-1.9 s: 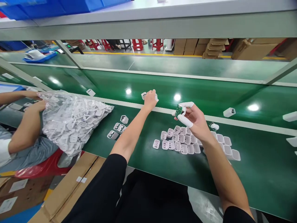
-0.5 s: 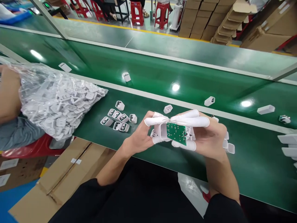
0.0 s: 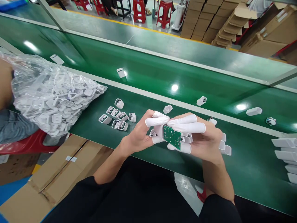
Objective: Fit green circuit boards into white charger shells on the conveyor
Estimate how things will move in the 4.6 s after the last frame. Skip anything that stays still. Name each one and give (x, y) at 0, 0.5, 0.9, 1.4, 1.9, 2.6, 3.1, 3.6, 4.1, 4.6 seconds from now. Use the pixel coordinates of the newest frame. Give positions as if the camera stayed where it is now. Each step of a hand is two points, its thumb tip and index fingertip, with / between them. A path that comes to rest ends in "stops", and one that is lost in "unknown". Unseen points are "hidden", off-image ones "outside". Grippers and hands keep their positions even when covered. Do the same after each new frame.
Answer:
green circuit board: (172, 136) (172, 136) (171, 135) (163, 125) hidden hidden hidden hidden hidden hidden
white charger shell: (159, 131) (159, 131) (158, 131) (159, 125) (158, 127) (181, 125) (163, 92) (144, 80) (111, 68) (111, 68)
white charger shell: (168, 109) (168, 109) (168, 109) (168, 109) (168, 109) (168, 109) (168, 109) (168, 109) (165, 105) (159, 106)
left hand: (167, 140)/(168, 121) (167, 140)/(167, 121) (167, 139)/(168, 120) (167, 139)/(162, 116) (167, 145)/(161, 115) (179, 130)/(167, 122) (163, 100)/(153, 92) (144, 87)/(144, 81) (165, 112)/(162, 101) (163, 107)/(161, 104)
right hand: (169, 149)/(177, 129) (168, 148)/(175, 128) (168, 144)/(174, 127) (162, 138)/(165, 112) (160, 132)/(158, 122) (180, 119)/(174, 118) (202, 103)/(183, 100) (176, 114)/(168, 106) (168, 108)/(170, 108) (207, 105)/(202, 100)

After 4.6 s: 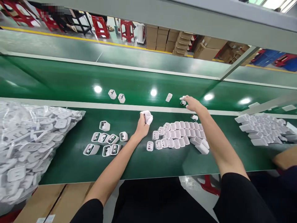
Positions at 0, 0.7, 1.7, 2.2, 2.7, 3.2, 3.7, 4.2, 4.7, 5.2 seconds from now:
white charger shell: (148, 117) (148, 118) (149, 119) (158, 128) (163, 131) (163, 132) (164, 132) (165, 131) (164, 132) (163, 132)
green circuit board: (184, 103) (164, 96) (173, 117) (176, 132) (168, 141) (166, 142) (166, 141) (163, 137) (161, 137) (159, 134)
white charger shell: (169, 97) (162, 97) (162, 114) stops
left hand: (151, 117)/(149, 114) (152, 119)/(150, 116) (151, 126)/(151, 118) (158, 134)/(162, 122) (164, 140)/(169, 125) (166, 142)/(170, 126) (166, 142)/(171, 126) (167, 143)/(169, 127) (168, 143)/(169, 127) (168, 143)/(166, 125)
right hand: (187, 105)/(182, 101) (159, 98)/(162, 95) (166, 120)/(165, 119) (173, 137)/(174, 124) (168, 143)/(178, 131) (167, 146)/(177, 133) (167, 143)/(176, 130) (167, 144)/(177, 129) (163, 143)/(167, 136) (160, 144)/(163, 137)

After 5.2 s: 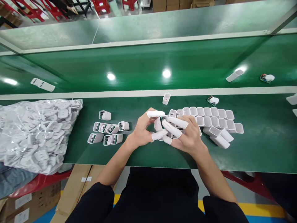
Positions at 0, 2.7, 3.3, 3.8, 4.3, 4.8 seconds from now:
white charger shell: (160, 125) (124, 81) (94, 80) stops
white charger shell: (235, 75) (235, 75) (235, 75) (171, 127) (117, 170) (120, 150)
green circuit board: (267, 78) (267, 78) (267, 78) (267, 78) (188, 82) (175, 83)
left hand: (168, 138)/(165, 115) (138, 64)/(132, 61) (169, 83)/(168, 75) unknown
right hand: (161, 136)/(160, 130) (186, 129)/(181, 120) (195, 119)/(188, 119) (277, 108)/(247, 109) (186, 85)/(189, 77) (176, 86)/(179, 82)

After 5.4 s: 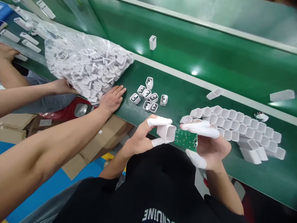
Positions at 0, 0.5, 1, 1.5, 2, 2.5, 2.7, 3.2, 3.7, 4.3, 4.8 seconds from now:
white charger shell: (167, 133) (179, 136) (178, 134) (178, 134) (181, 129) (178, 130) (180, 130) (210, 130) (260, 132) (193, 49) (177, 24)
green circuit board: (186, 140) (197, 144) (194, 142) (191, 141) (179, 130) (177, 129) (179, 127) hidden hidden hidden hidden
white charger shell: (282, 95) (282, 95) (282, 95) (282, 95) (282, 95) (282, 95) (282, 95) (282, 95) (282, 95) (282, 95) (193, 73)
left hand: (167, 142)/(168, 122) (174, 146)/(179, 126) (173, 143)/(178, 124) (172, 143)/(179, 125) (178, 142)/(175, 122) (177, 144)/(174, 123) (178, 141)/(175, 121) (189, 136)/(179, 122) (197, 121)/(183, 115) (183, 64)/(187, 53) (192, 73)/(193, 59)
right hand: (182, 147)/(191, 131) (184, 150)/(202, 137) (182, 148)/(197, 136) (179, 148)/(194, 135) (176, 142)/(187, 134) (174, 139)/(176, 145) (174, 136)/(177, 135) (196, 133)/(186, 120) (205, 118)/(192, 115) (213, 68)/(215, 61) (199, 68)/(202, 62)

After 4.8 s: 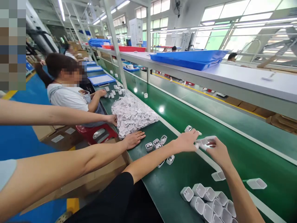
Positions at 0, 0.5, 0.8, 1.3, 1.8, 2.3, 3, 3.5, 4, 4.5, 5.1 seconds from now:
white charger shell: (203, 144) (175, 179) (171, 183) (176, 184) (214, 154) (225, 149) (227, 161) (230, 162) (270, 178) (264, 169) outside
white charger shell: (257, 183) (257, 183) (257, 183) (257, 183) (257, 183) (222, 153) (225, 164) (226, 178) stops
green circuit board: outside outside outside outside (257, 195) (262, 190) (276, 206) (274, 209) (284, 194) (264, 189) outside
left hand: (197, 146)/(198, 137) (178, 187)/(176, 176) (175, 196)/(168, 180) (173, 199)/(177, 184) (210, 158)/(206, 154) (211, 154)/(212, 148) (217, 169)/(219, 162) (223, 170)/(221, 162) (279, 213)/(257, 187) (270, 192)/(252, 183) (270, 201)/(274, 185)
right hand: (203, 144)/(206, 141) (207, 192)/(211, 195) (215, 192)/(216, 190) outside (250, 189)/(247, 184) (251, 180)/(250, 173) (267, 196)/(265, 186) (269, 204)/(266, 189) (276, 196)/(282, 184) (261, 198)/(259, 174) outside/(265, 170)

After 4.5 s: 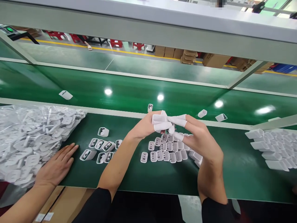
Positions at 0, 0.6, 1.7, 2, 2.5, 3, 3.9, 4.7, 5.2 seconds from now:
white charger shell: (159, 120) (169, 122) (178, 221) (177, 212) (158, 203) (137, 173) (144, 173) hidden hidden
green circuit board: (171, 128) (185, 114) (164, 155) (165, 157) (180, 163) (156, 165) (159, 173) (127, 152) hidden
white charger shell with board inside: (221, 117) (221, 117) (221, 117) (221, 117) (221, 117) (221, 117) (221, 117) (221, 117) (141, 100)
left hand: (175, 126)/(168, 126) (176, 133)/(174, 120) (184, 217)/(180, 205) outside/(174, 220) (172, 198)/(163, 191) (157, 172)/(144, 167) (151, 185)/(146, 167) unknown
right hand: (174, 131)/(166, 119) (191, 106)/(172, 109) (176, 160)/(168, 158) (174, 159)/(167, 160) (183, 168)/(178, 155) (160, 171)/(161, 163) (163, 157)/(161, 154) (127, 152)/(126, 141) (135, 105)/(139, 104)

